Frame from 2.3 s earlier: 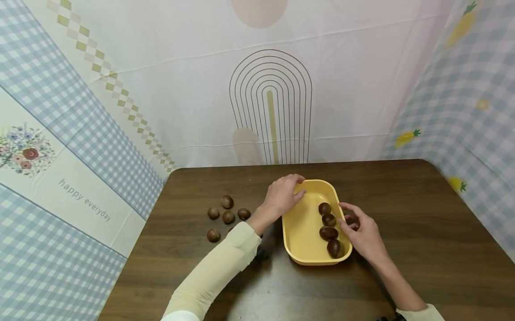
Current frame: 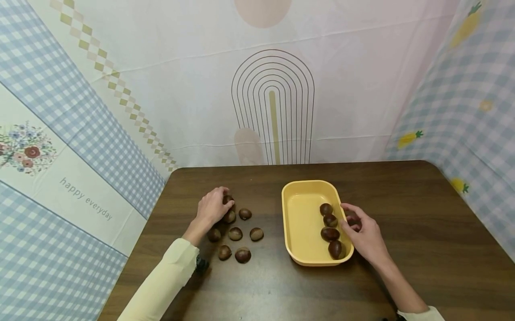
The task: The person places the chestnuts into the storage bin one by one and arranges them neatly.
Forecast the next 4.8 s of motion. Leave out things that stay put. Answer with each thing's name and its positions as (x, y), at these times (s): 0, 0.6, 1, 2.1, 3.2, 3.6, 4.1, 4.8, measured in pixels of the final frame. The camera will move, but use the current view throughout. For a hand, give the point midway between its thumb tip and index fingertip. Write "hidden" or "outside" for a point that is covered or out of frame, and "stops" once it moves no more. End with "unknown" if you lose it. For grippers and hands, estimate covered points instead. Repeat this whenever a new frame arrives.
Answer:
brown chestnut: (229, 201) (229, 201) (229, 201) (240, 191) (283, 183) (301, 185) (316, 190) (320, 196)
left hand: (233, 196) (234, 199) (234, 198) (246, 189) (289, 181) (307, 183) (321, 189) (326, 194)

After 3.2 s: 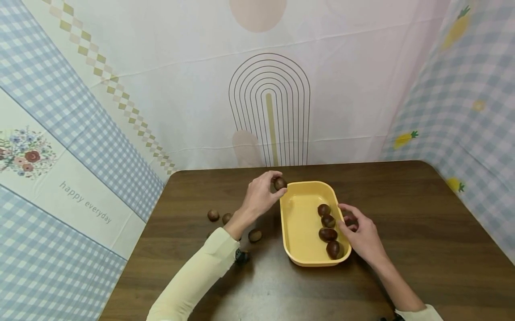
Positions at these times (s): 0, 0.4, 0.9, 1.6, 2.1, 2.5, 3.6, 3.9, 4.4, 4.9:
brown chestnut: (280, 184) (298, 186) (313, 190) (317, 196) (316, 199) stops
left hand: (286, 182) (304, 184) (318, 189) (324, 195) (322, 194) (319, 193) (287, 175) (267, 173) (239, 182) (219, 197)

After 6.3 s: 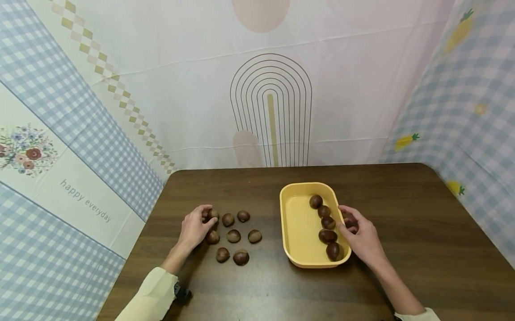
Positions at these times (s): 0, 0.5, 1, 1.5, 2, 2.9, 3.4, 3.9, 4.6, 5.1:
brown chestnut: (213, 216) (213, 216) (214, 209) (228, 201) (255, 197) (307, 222) (319, 240) (321, 250) (319, 255) (321, 257)
left hand: (216, 212) (216, 212) (218, 206) (232, 199) (259, 197) (312, 221) (323, 239) (325, 249) stops

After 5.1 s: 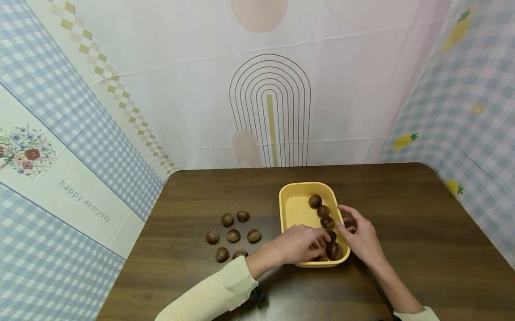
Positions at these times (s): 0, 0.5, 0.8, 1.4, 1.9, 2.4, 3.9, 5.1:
brown chestnut: (227, 219) (227, 219) (227, 219) (227, 219) (227, 219) (227, 219) (231, 206) (285, 210)
left hand: (327, 247) (308, 215) (282, 196) (237, 197) (230, 208) (231, 214) (238, 204) (290, 208)

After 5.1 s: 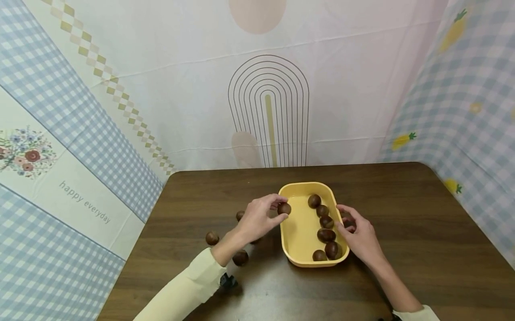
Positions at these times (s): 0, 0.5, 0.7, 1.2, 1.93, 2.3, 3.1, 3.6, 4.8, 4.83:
brown chestnut: (284, 210) (302, 223) (306, 228) (313, 238) (315, 242) stops
left hand: (289, 208) (309, 222) (313, 226) (317, 237) (319, 241) (320, 240) (290, 206) (259, 197) (247, 212) (246, 212)

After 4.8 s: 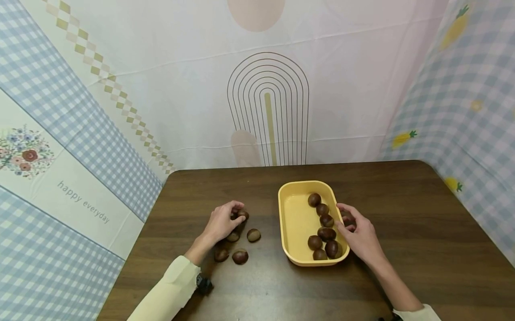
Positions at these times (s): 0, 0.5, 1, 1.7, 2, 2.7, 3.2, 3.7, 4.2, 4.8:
brown chestnut: (242, 215) (243, 216) (244, 216) (251, 208) (255, 205) (274, 203) (294, 209) (305, 215) (310, 220) (309, 229)
left hand: (246, 211) (247, 213) (248, 213) (254, 205) (259, 203) (278, 201) (298, 206) (309, 213) (314, 219) (315, 219)

